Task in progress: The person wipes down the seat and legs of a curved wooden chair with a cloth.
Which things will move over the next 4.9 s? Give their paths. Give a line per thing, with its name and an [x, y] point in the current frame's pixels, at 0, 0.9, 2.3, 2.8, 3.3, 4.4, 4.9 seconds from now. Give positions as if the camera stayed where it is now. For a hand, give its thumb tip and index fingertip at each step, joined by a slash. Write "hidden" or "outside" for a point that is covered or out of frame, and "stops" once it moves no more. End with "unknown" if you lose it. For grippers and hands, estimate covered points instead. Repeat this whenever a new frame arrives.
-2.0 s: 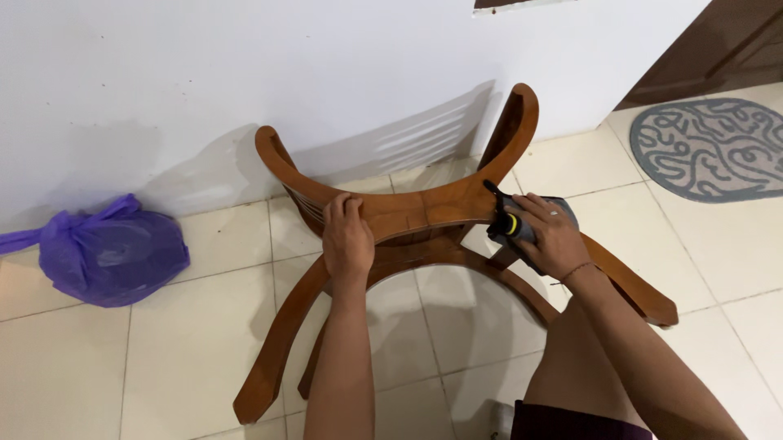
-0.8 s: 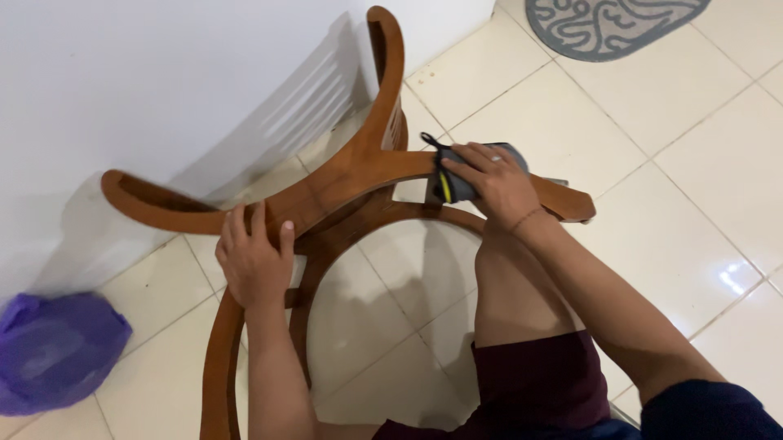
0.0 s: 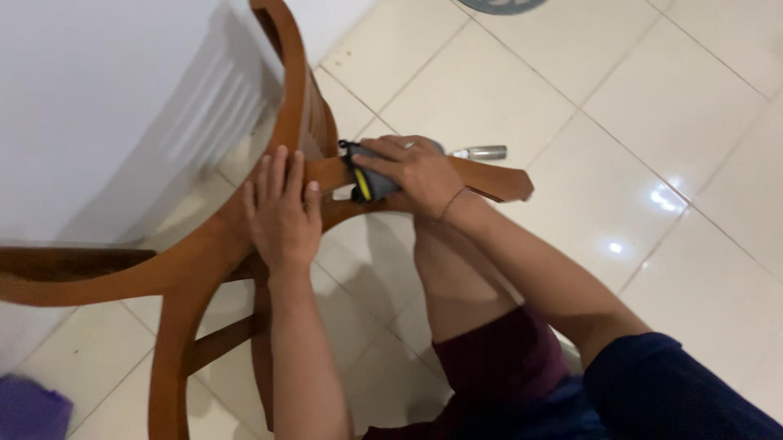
curved wooden chair: [226, 244] [229, 231] [251, 226] [271, 209] [219, 307] [248, 279] [250, 277]
gray cloth with yellow trim: [382, 171] [417, 166] [326, 185] [219, 281] [214, 288] [164, 396] [166, 438]
left hand: [313, 182]/[297, 152] [312, 175]/[302, 151] [198, 291]/[187, 277] [168, 314]/[165, 302] outside outside outside
right hand: [388, 192]/[356, 155] [421, 182]/[395, 143] [331, 200]/[298, 175] [230, 298]/[178, 295] [209, 301]/[185, 289] [167, 397]/[128, 393] [187, 432]/[137, 437]

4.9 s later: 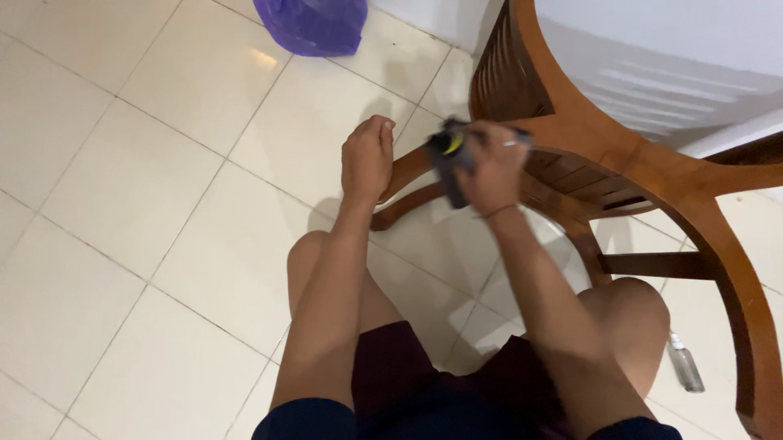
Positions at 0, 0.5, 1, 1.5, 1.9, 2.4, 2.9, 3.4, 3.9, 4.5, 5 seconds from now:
curved wooden chair: [618, 171] [627, 167] [619, 161] [587, 166] [587, 166] [600, 170] [644, 166] [658, 162] [646, 149] [637, 141] [636, 143]
gray cloth with yellow trim: [459, 156] [553, 144] [536, 152] [593, 247] [636, 287] [651, 278] [744, 267] outside outside outside outside
left hand: [386, 121]/[389, 126] [419, 142]/[409, 147] [422, 144]/[420, 139] [486, 193]/[487, 190] [474, 176]/[440, 149] [510, 160]/[502, 151] [545, 134]/[531, 130] [585, 87]/[564, 91] [590, 54]/[569, 61] [590, 41]/[578, 48] [582, 43]/[565, 53]
right hand: [461, 170]/[462, 136] [544, 149]/[567, 123] [534, 163]/[541, 124] [596, 245]/[613, 225] [642, 266]/[676, 280] [686, 259]/[698, 259] outside outside outside outside outside

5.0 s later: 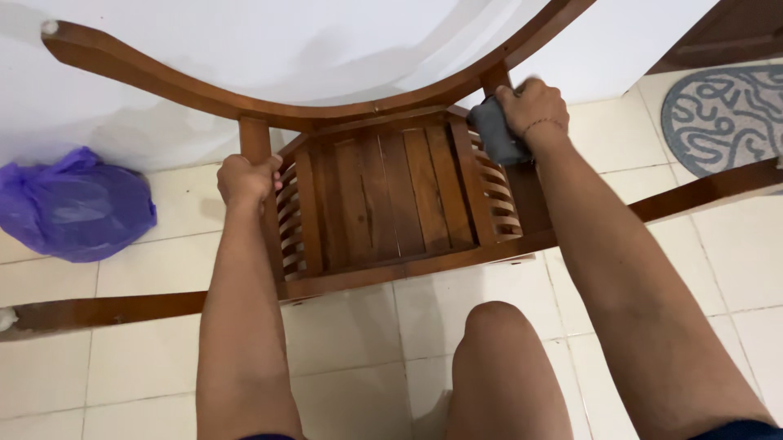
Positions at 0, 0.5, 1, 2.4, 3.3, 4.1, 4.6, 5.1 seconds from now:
curved wooden chair: [389, 196] [380, 208] [372, 228] [371, 221] [340, 233] [331, 238] [342, 238] [352, 228]
gray cloth with yellow trim: [497, 131] [398, 263] [245, 325] [402, 300] [309, 314] [312, 312] [222, 317] [373, 304]
left hand: [278, 160]/[272, 173] [263, 218]/[242, 203] [130, 280]/[119, 275] [116, 270]/[105, 262] [108, 268]/[88, 263] [99, 263]/[76, 265] [108, 260]/[83, 260] [116, 276]/[102, 268]
right hand: [497, 89]/[521, 95] [394, 237]/[402, 224] [239, 314]/[235, 291] [385, 298]/[379, 277] [309, 323]/[286, 299] [312, 317]/[289, 296] [215, 325]/[206, 294] [364, 306]/[352, 283]

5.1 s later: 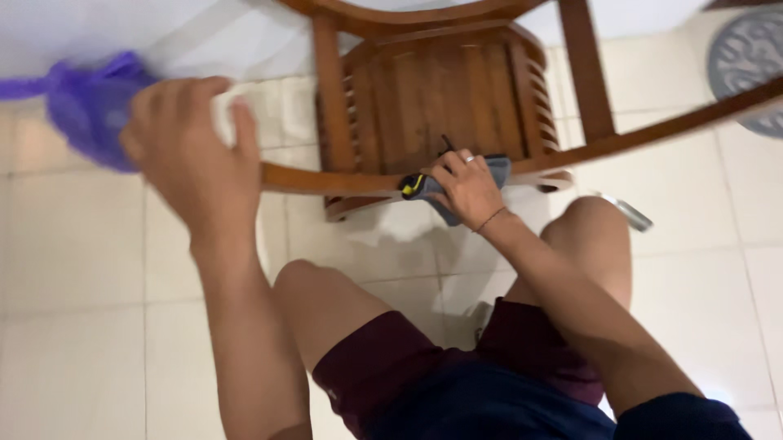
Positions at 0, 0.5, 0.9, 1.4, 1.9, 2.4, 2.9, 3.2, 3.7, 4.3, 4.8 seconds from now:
curved wooden chair: [438, 104] [462, 82] [462, 87] [468, 84] [451, 97] [447, 96] [447, 95] [445, 96] [447, 86] [445, 88] [450, 95]
gray cloth with yellow trim: [443, 192] [664, 112] [505, 168] [699, 141] [563, 168] [658, 153] [648, 148] [638, 160] [505, 171] [479, 101] [433, 78]
left hand: [241, 115]/[229, 105] [477, 143]/[467, 138] [470, 138]/[457, 150] [482, 148]/[457, 149] [473, 151]/[460, 152] [473, 150]/[459, 159] [467, 153]/[457, 159] [465, 153]/[458, 158] [459, 140]/[452, 152] [462, 149]/[448, 143] [448, 142]/[433, 148]
right hand: [433, 195]/[424, 170] [613, 124]/[605, 119] [479, 176]/[493, 156] [623, 127]/[647, 95] [518, 167]/[540, 142] [591, 151]/[617, 118] [584, 152]/[602, 120] [578, 154]/[597, 121] [490, 153]/[500, 129] [463, 129]/[476, 86] [422, 88]/[420, 69]

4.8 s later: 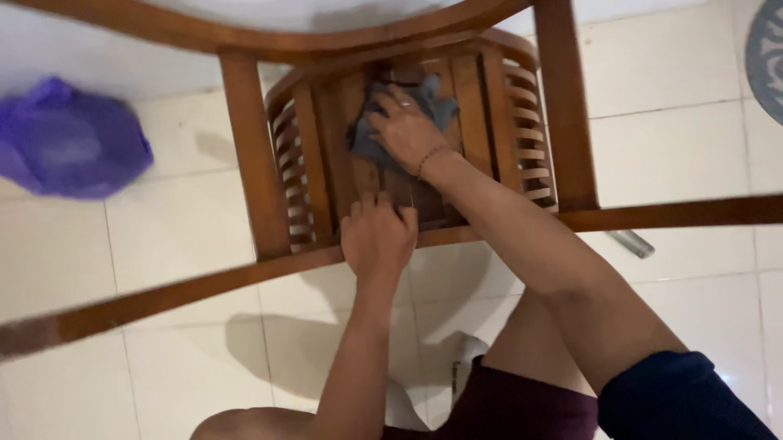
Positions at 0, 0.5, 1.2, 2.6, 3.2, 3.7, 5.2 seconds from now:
curved wooden chair: [404, 153] [398, 133] [399, 145] [369, 156] [373, 155] [396, 161] [402, 141]
gray cloth with yellow trim: [391, 122] [345, 114] [354, 141] [419, 166] [405, 150] [404, 230] [514, 240]
left hand: [400, 206]/[387, 208] [394, 207]/[381, 216] [390, 213]/[378, 224] [404, 214]/[387, 222] [397, 217]/[390, 220] [358, 259]/[366, 253] [379, 251]/[348, 222]
right hand: [379, 133]/[377, 112] [322, 134]/[315, 115] [335, 158]/[327, 136] [429, 180]/[422, 147] [416, 142]/[397, 114] [393, 229]/[386, 209] [516, 224]/[529, 186]

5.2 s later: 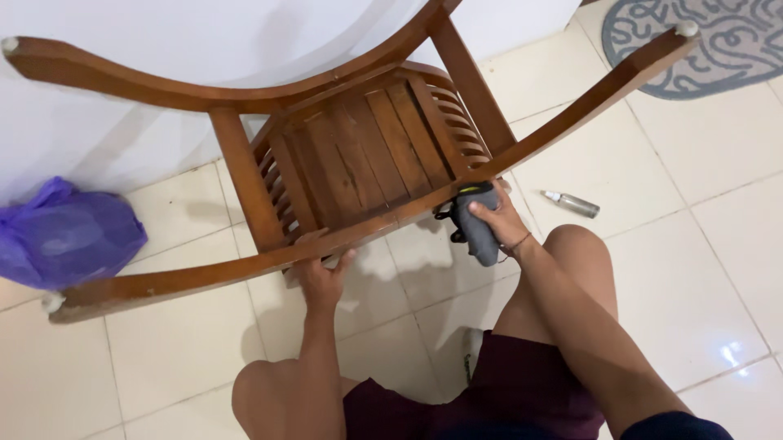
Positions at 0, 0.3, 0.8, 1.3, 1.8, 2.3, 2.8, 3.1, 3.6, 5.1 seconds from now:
curved wooden chair: [361, 153] [363, 157] [364, 163] [372, 175] [373, 176] [378, 169] [376, 174] [374, 175] [374, 173] [370, 179]
gray cloth with yellow trim: [475, 222] [477, 217] [488, 221] [500, 188] [488, 153] [470, 124] [461, 128] [456, 130] [455, 131] [450, 138]
left hand: [357, 250]/[326, 231] [345, 245]/[331, 234] [333, 246]/[326, 243] [318, 217]/[304, 226] [312, 187]/[302, 196] [309, 164]/[297, 180] [309, 159]/[300, 186] [307, 158]/[298, 184] [306, 159]/[301, 185] [303, 157]/[294, 180]
right hand: [471, 205]/[477, 176] [472, 196]/[470, 184] [475, 202]/[483, 172] [482, 162]/[490, 144] [467, 125]/[475, 126] [448, 99]/[462, 118] [437, 102]/[452, 126] [432, 104]/[447, 127] [431, 105]/[447, 131] [433, 116]/[455, 112]

